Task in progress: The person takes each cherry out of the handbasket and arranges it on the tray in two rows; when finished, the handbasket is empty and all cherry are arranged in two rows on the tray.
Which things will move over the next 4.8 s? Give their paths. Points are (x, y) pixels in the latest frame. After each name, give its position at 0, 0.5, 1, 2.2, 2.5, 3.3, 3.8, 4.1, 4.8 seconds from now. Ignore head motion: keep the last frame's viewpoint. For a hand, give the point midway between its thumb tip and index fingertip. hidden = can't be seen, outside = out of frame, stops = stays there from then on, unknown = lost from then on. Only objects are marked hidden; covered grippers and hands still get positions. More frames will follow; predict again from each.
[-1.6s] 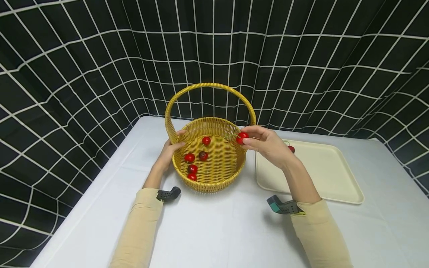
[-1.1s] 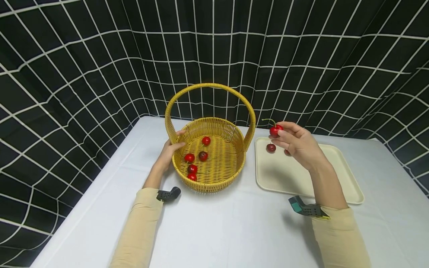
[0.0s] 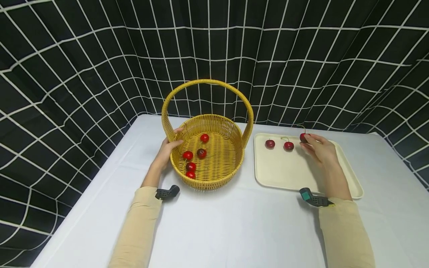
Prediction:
dark red cherry with stem: (304, 138) (306, 146) stops
right hand: (311, 135) (311, 144) (310, 145) (316, 144) (319, 143) (326, 125) (318, 117) (306, 118) (272, 129)

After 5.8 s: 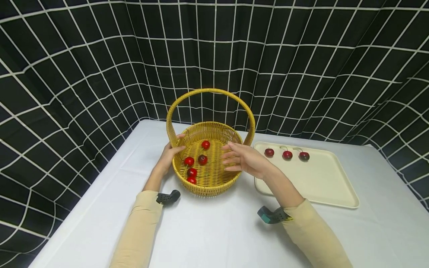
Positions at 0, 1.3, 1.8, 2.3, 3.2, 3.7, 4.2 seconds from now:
bright red cherry with stem: (192, 180) (192, 180) (192, 180) (192, 179) (194, 171) (203, 159) (221, 151)
right hand: (228, 147) (194, 171) (194, 179) (194, 182) (194, 168) (206, 155) (225, 149)

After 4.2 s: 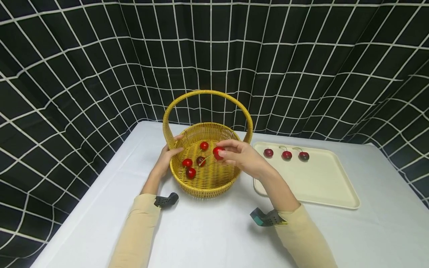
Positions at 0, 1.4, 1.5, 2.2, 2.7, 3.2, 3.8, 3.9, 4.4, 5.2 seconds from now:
bright red cherry with stem: (219, 153) (292, 129) (295, 129) (316, 134) (323, 143) (324, 152) (322, 159) stops
right hand: (222, 151) (299, 126) (302, 125) (326, 131) (330, 139) (328, 148) (327, 157) (326, 157) (327, 158) (331, 157)

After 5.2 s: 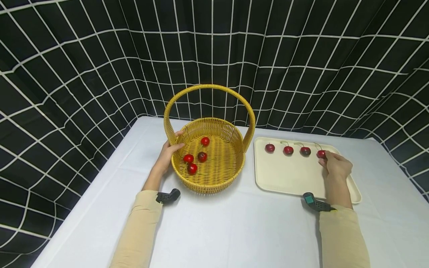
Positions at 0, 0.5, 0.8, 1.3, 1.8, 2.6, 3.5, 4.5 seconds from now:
right hand: (332, 153) (340, 154) (349, 144) (365, 128) (364, 118) (341, 111) (280, 121) (225, 137)

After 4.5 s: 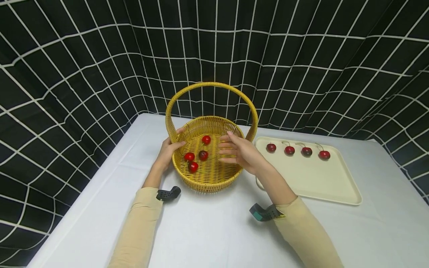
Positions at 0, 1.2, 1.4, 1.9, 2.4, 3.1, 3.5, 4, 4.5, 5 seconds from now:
red cherry with dark patch: (193, 167) (193, 167) (193, 167) (193, 167) (190, 172) (190, 173) (192, 164) (197, 152) (215, 149) (238, 152)
right hand: (227, 136) (202, 150) (199, 151) (196, 159) (192, 170) (191, 174) (191, 164) (199, 150) (217, 145) (239, 148)

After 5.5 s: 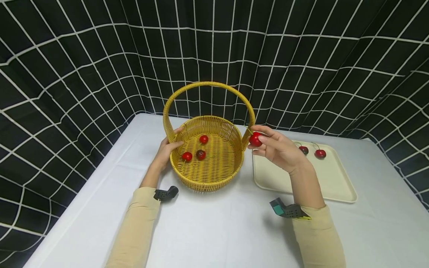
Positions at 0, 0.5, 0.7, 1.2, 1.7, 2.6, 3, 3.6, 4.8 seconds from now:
red cherry with dark patch: (256, 139) (264, 135) (268, 134) (265, 141) (266, 151) (269, 162) stops
right hand: (259, 133) (271, 130) (273, 130) (270, 138) (271, 150) (273, 160) (274, 160) stops

